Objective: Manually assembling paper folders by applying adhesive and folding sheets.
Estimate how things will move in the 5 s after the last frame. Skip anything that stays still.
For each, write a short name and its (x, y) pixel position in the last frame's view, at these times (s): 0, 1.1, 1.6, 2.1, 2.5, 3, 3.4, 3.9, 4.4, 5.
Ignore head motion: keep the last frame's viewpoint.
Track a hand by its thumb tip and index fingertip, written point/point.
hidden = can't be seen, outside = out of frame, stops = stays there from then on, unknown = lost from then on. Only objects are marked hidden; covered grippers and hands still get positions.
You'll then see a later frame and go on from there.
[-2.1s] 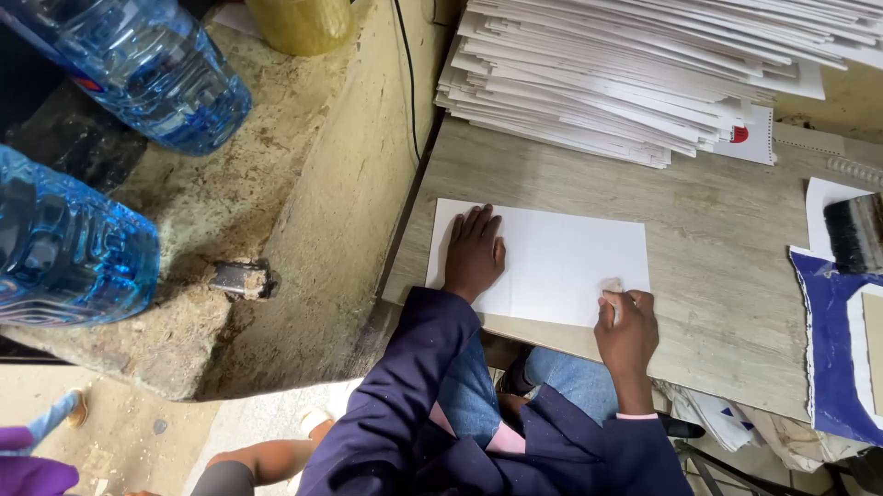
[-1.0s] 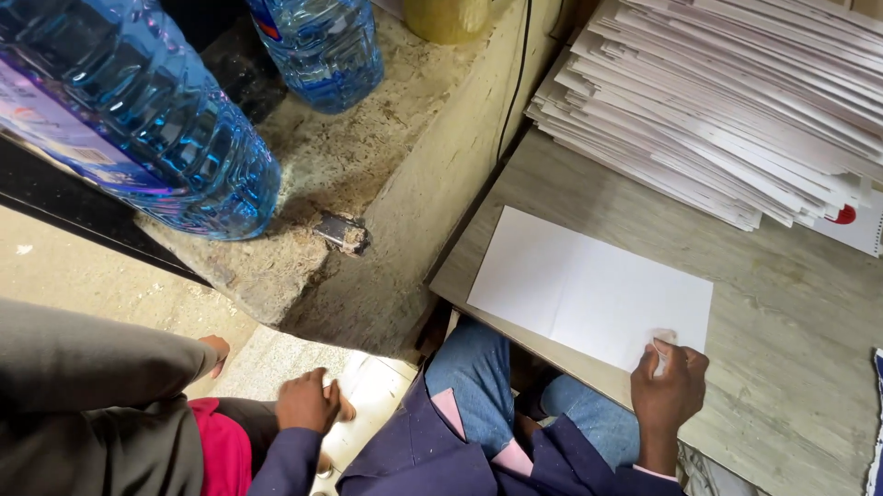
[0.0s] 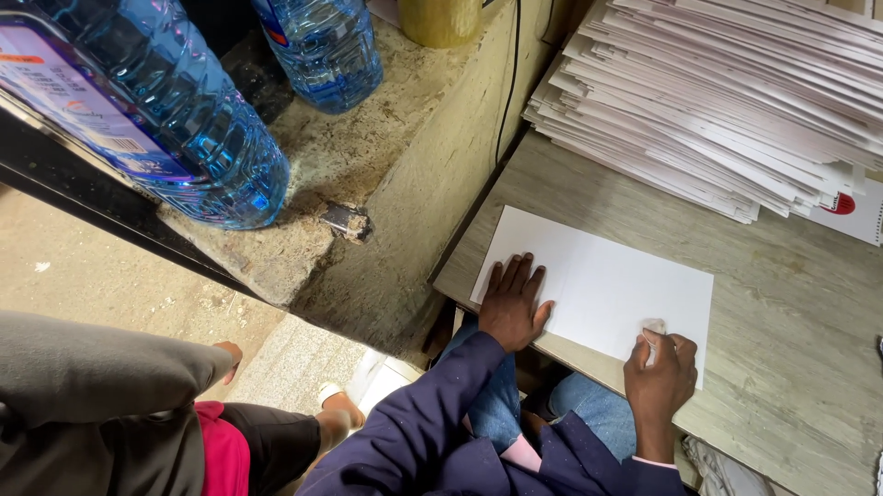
crumpled white tissue wad: (653, 332) (706, 367) (704, 368) (701, 365) (689, 350) (609, 280) (609, 240) (608, 262) (590, 259) (559, 245)
left hand: (551, 303)/(541, 267) (486, 323)/(488, 307) (178, 344)/(85, 405) unknown
right hand: (644, 343)/(646, 337) (697, 372)/(702, 368) (697, 372)/(702, 365) (694, 371)/(698, 364) (672, 353)/(677, 349) (614, 284)/(612, 288) (601, 253)/(598, 254) (603, 273)/(601, 268) (593, 273)/(586, 266) (567, 250)/(565, 257)

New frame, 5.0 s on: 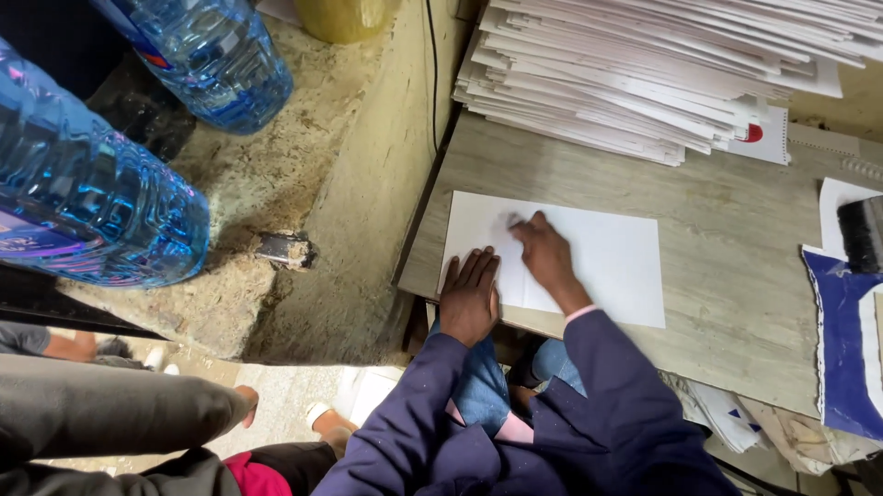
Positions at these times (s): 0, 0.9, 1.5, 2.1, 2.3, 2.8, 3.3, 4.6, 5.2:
crumpled white tissue wad: (512, 223) (591, 295) (531, 286) (597, 227) (633, 212) (577, 268) (535, 202) (634, 230) (635, 229)
right hand: (520, 227)/(520, 233) (596, 316)/(586, 308) (538, 304)/(527, 297) (600, 231)/(600, 231) (629, 223)/(629, 223) (568, 279)/(579, 261) (535, 208)/(541, 195) (633, 240)/(631, 230) (633, 240)/(633, 230)

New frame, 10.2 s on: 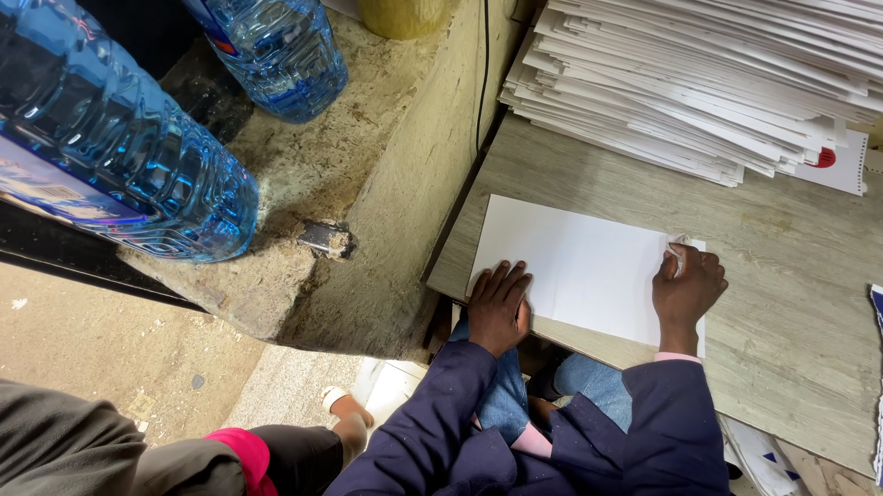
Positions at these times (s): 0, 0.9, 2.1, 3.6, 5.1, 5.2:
crumpled white tissue wad: (677, 249) (629, 262) (508, 232) (571, 281) (529, 210) (533, 214)
left hand: (524, 298)/(531, 277) (526, 292)/(534, 274) (527, 293)/(534, 279) (564, 307)/(576, 292) (534, 230)/(534, 224) (542, 234)/(541, 228)
right hand: (673, 259)/(674, 248) (620, 268)/(621, 266) (512, 253)/(506, 240) (612, 298)/(616, 279) stops

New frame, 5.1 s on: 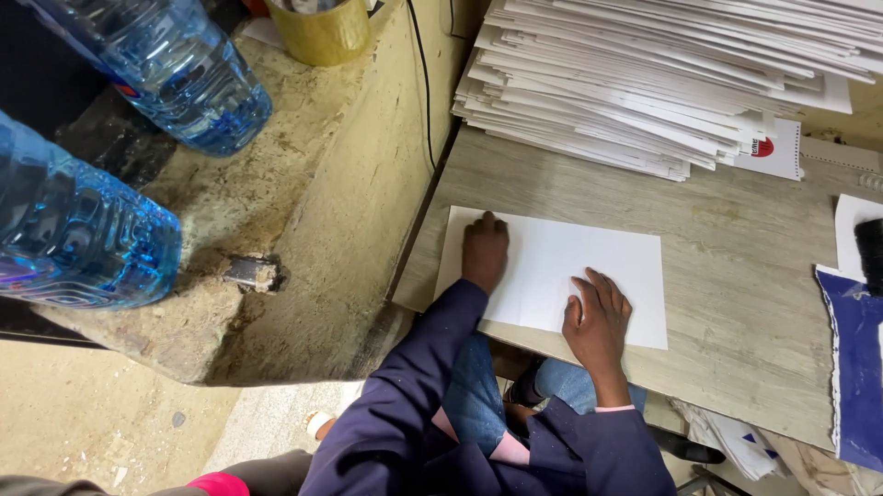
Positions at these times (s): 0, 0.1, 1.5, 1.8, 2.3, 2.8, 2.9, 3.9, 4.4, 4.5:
crumpled white tissue wad: (488, 218) (493, 221) (460, 290) (461, 291) (463, 291) (465, 291) (466, 291) (472, 292) (509, 304) (534, 312)
left hand: (495, 237)/(495, 231) (503, 240)/(502, 235) (453, 301)/(452, 292) (454, 301)/(452, 293) (456, 295)/(451, 291) (458, 300)/(454, 290) (459, 301)/(455, 290) (476, 297)/(465, 291) (508, 324)/(506, 309) (528, 331)/(529, 317)

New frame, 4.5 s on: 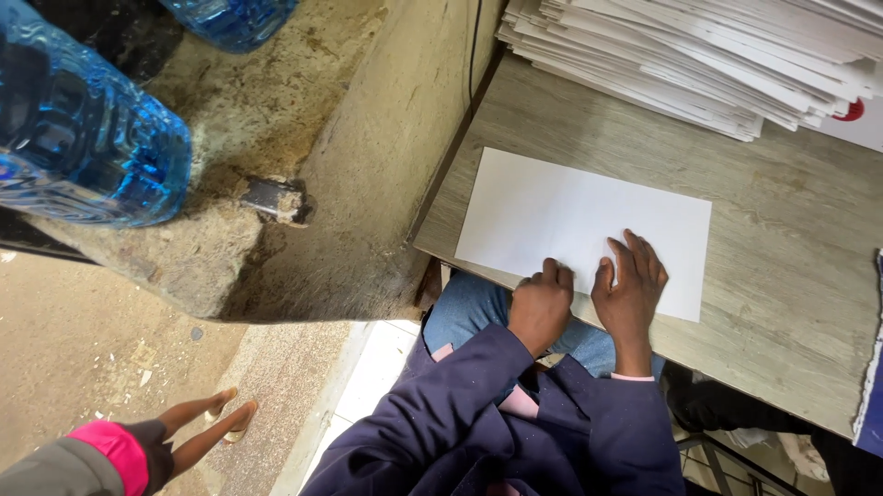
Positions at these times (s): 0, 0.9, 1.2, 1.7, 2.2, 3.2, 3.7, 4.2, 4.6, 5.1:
crumpled white tissue wad: (563, 269) (524, 254) (553, 233) (560, 204) (560, 259) (570, 244) (585, 171) (581, 268) (598, 234) (597, 216)
left hand: (554, 288)/(556, 274) (521, 270)/(517, 258) (541, 243)/(543, 235) (547, 215)/(549, 215) (548, 274)/(551, 260) (555, 249)/(559, 244) (574, 176)/(579, 173) (567, 278)/(575, 268) (582, 238)/(588, 232) (581, 228)/(587, 221)
right hand: (606, 259)/(609, 242) (607, 260)/(611, 243) (607, 261)/(611, 244) (604, 262)/(608, 247) (603, 262)/(606, 245) (592, 259)/(612, 236) (598, 256)/(622, 236) (608, 255)/(625, 237) stops

